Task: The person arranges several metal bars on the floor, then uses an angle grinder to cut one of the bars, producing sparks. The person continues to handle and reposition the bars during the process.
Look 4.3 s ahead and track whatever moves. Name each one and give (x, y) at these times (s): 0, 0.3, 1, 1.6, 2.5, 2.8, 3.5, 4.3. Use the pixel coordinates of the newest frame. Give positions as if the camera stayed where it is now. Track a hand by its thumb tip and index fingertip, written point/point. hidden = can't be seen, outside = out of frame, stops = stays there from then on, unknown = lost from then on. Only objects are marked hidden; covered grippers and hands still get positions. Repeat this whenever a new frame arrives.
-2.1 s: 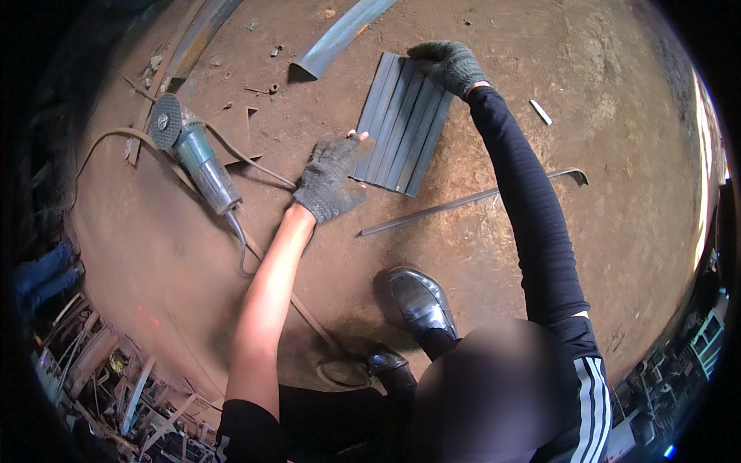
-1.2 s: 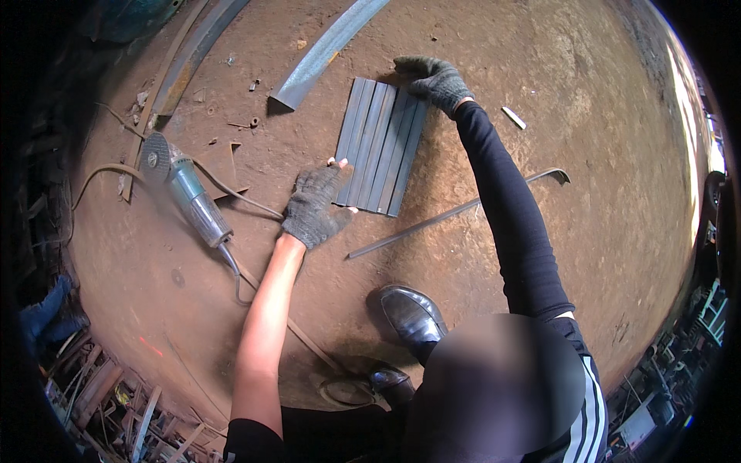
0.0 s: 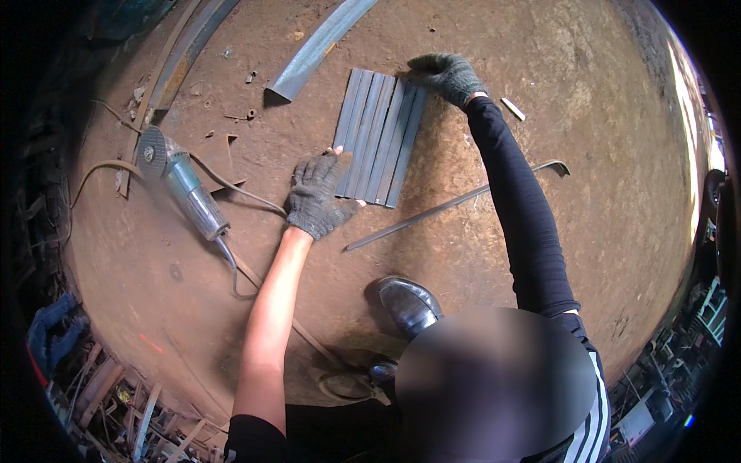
left hand: (355, 204)/(341, 152) (355, 204)/(342, 153) (357, 205)/(343, 155) (355, 204)/(341, 156) (372, 207)/(349, 152) (372, 208)/(351, 154) (369, 206)/(350, 153) (379, 188)/(375, 137)
right hand: (414, 78)/(410, 63) (416, 81)/(406, 65) (418, 83)/(402, 68) (417, 83)/(400, 70) (416, 85)/(408, 69) (417, 87)/(408, 71) (423, 76)/(419, 62) (475, 106)/(483, 90)

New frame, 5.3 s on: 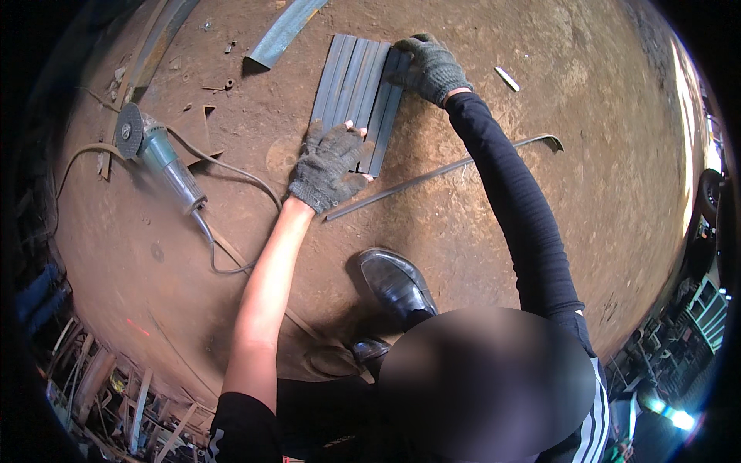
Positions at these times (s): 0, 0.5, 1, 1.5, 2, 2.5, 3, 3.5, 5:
short steel bar: (377, 110) (377, 110) (377, 110) (377, 110) (377, 110) (377, 110) (377, 110) (378, 106) (397, 117)
left hand: (365, 177)/(366, 147) (363, 178)/(364, 149) (364, 178)/(364, 149) (364, 177)/(365, 149) (363, 176)/(364, 149) (364, 177)/(367, 146) (366, 176)/(367, 145) (368, 176)/(368, 145) (377, 203)/(377, 163)
right hand: (389, 75)/(398, 44) (381, 72)/(399, 41) (379, 71)/(394, 40) (379, 69)/(396, 41) (380, 69)/(397, 42) (383, 69)/(398, 43) (382, 69)/(399, 42) (373, 70)/(399, 39) (432, 53)/(436, 54)

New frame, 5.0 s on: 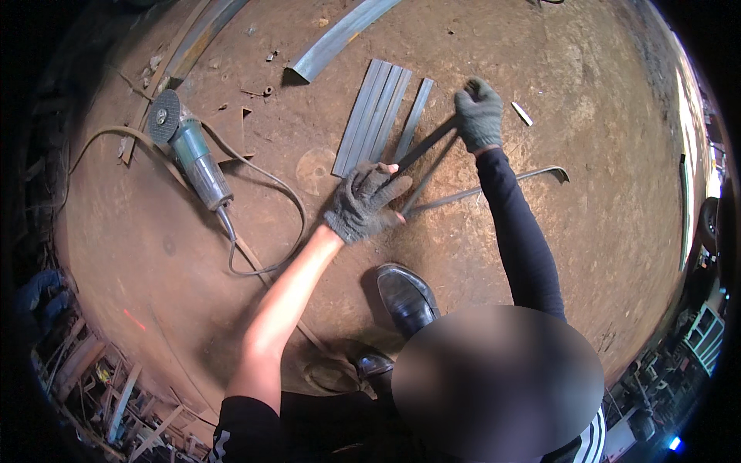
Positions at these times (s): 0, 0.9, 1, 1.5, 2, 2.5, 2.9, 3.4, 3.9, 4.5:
short steel bar: (355, 116) (355, 116) (355, 116) (374, 77) (380, 87) (374, 120) stops
short steel bar: (365, 119) (365, 119) (365, 119) (383, 86) (394, 101) (394, 128) stops
short steel bar: (375, 123) (375, 123) (375, 123) (390, 91) (394, 106) (398, 130) stops
short steel bar: (386, 126) (386, 126) (386, 126) (397, 96) hidden hidden hidden hidden hidden hidden
short steel bar: (408, 132) (408, 132) (408, 132) (398, 124) (392, 128) (381, 124) stops
short steel bar: (425, 142) (473, 182) (481, 182) (509, 242) (510, 248) (510, 257) (521, 261) stops
short steel bar: (428, 145) (472, 181) (480, 181) (510, 239) (505, 247) stops
long steel bar with bent tip: (468, 193) (468, 193) (468, 193) (468, 193) (468, 193) (479, 192) (479, 191) (499, 211) (510, 197) (494, 203)
white chalk stick: (522, 113) (522, 113) (522, 113) (522, 113) (522, 113) (522, 113) (522, 113) (530, 116) (463, 170) (452, 194)
left hand: (398, 221)/(403, 183) (456, 178)/(460, 143) (461, 178)/(458, 135) (403, 132)/(362, 84) (397, 136)/(374, 91) (412, 222)/(407, 208) (408, 224)/(392, 223) (430, 241)/(412, 238) (432, 221)/(420, 214) (376, 147)/(363, 136)
right hand: (459, 87)/(461, 88) (495, 87)/(495, 110) (494, 81)/(496, 105) (506, 157)/(511, 164) (468, 204)/(475, 199) (449, 259)/(446, 244) (444, 257)/(439, 239) (528, 125)/(538, 114) (470, 172)/(466, 158) (460, 208)/(455, 190)

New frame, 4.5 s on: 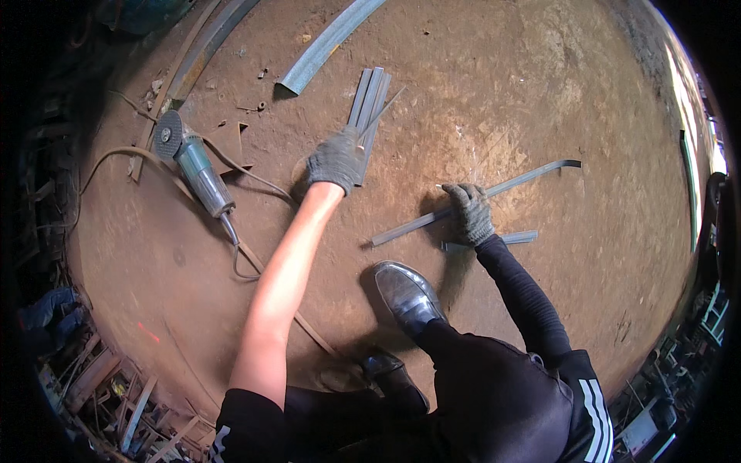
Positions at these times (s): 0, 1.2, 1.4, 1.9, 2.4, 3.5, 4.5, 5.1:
short steel bar: (353, 116) (330, 119) (337, 112) (332, 117) stops
short steel bar: (364, 117) (364, 117) (364, 117) (369, 96) (364, 103) (349, 130) stops
short steel bar: (372, 123) (372, 123) (372, 123) (374, 98) (372, 105) (357, 132) stops
short steel bar: hidden (370, 129) (370, 129) (367, 120) (366, 113) hidden hidden hidden
short steel bar: (367, 130) (383, 143) stops
white chalk stick: (442, 188) (441, 186) (441, 187) (440, 185) (440, 184) (456, 213) (468, 218) (468, 219)
left hand: (363, 149)/(351, 140) (336, 129)/(328, 117) (344, 117)/(336, 103) (362, 121)/(353, 118) (363, 128)/(353, 123) (358, 245)/(349, 209) (379, 243)/(369, 225) (373, 242)/(362, 230)
right hand: (453, 201)/(445, 184) (452, 203)/(444, 185) (453, 205)/(445, 186) (446, 209)/(443, 184) (450, 201)/(441, 183) (455, 215)/(452, 193) (465, 210)/(463, 202) (467, 212)/(455, 196)

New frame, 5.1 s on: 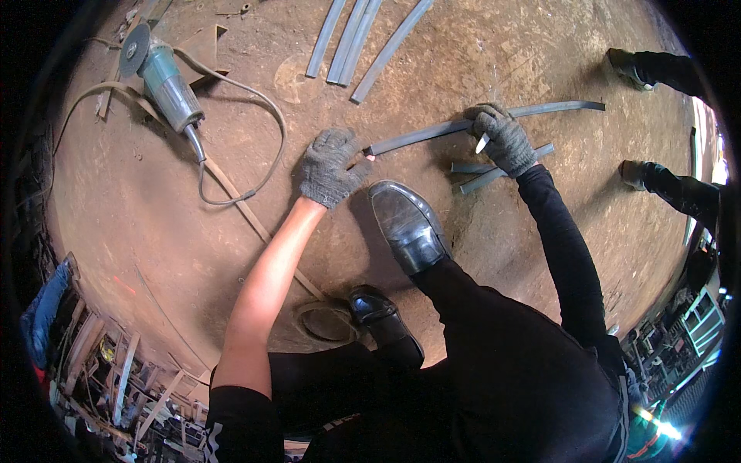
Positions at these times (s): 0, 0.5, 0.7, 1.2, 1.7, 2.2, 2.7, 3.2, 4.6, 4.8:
long steel bar with bent tip: (492, 117) (492, 117) (491, 117) (491, 118) (492, 118) (494, 117) (495, 117) (511, 111) stops
white chalk stick: (482, 144) (483, 145) (481, 145) (482, 147) (481, 148) (481, 149) (480, 149) (538, 121) (490, 117) (491, 117)
left hand: (369, 159)/(356, 145) (370, 160)/(360, 145) (370, 161)/(362, 146) (372, 162)/(362, 145) (374, 164)/(363, 150) (374, 163)/(365, 154) (372, 165)/(361, 155) (425, 149)/(410, 108) (473, 131)/(465, 114) (474, 129)/(466, 115)
right hand: (480, 137)/(468, 117) (479, 138)/(469, 121) (478, 138)/(473, 126) (477, 138)/(472, 127) (475, 138)/(470, 127) (473, 138)/(473, 131) (473, 137)/(481, 128) (522, 122)/(534, 119) (493, 130)/(497, 119) (493, 131)/(497, 119)

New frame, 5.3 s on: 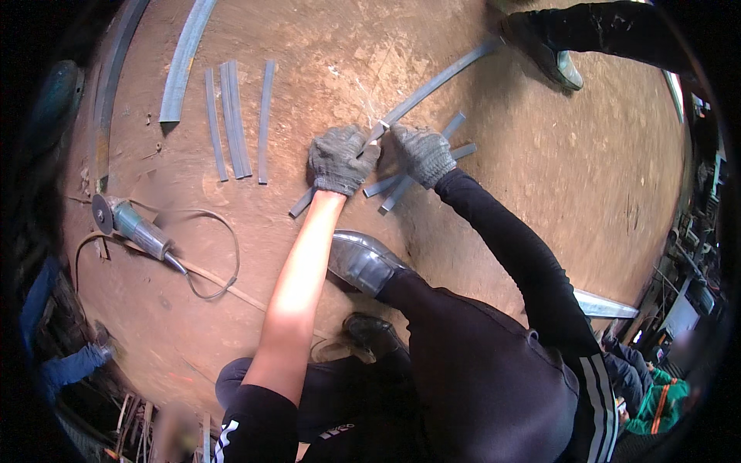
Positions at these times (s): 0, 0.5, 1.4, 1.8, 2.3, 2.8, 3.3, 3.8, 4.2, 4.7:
white chalk stick: (386, 126) (392, 134) (411, 94) (398, 105) (406, 112) (400, 120) (398, 111) (391, 119) (387, 122) (435, 117)
left hand: (377, 144)/(362, 142) (376, 144)/(358, 142) (380, 142)/(365, 139) (391, 135)/(377, 128) (386, 139)/(373, 132) (385, 141)/(371, 134) (384, 140)/(370, 135) (378, 145)/(364, 135) stops
right hand: (398, 146)/(400, 136) (405, 151)/(406, 143) (406, 106)/(414, 97) (401, 123)/(394, 105) (401, 124)/(394, 112) (394, 130)/(388, 119) (394, 120)/(388, 108) (395, 130)/(400, 120) (395, 141)/(395, 127) (432, 131)/(441, 130)

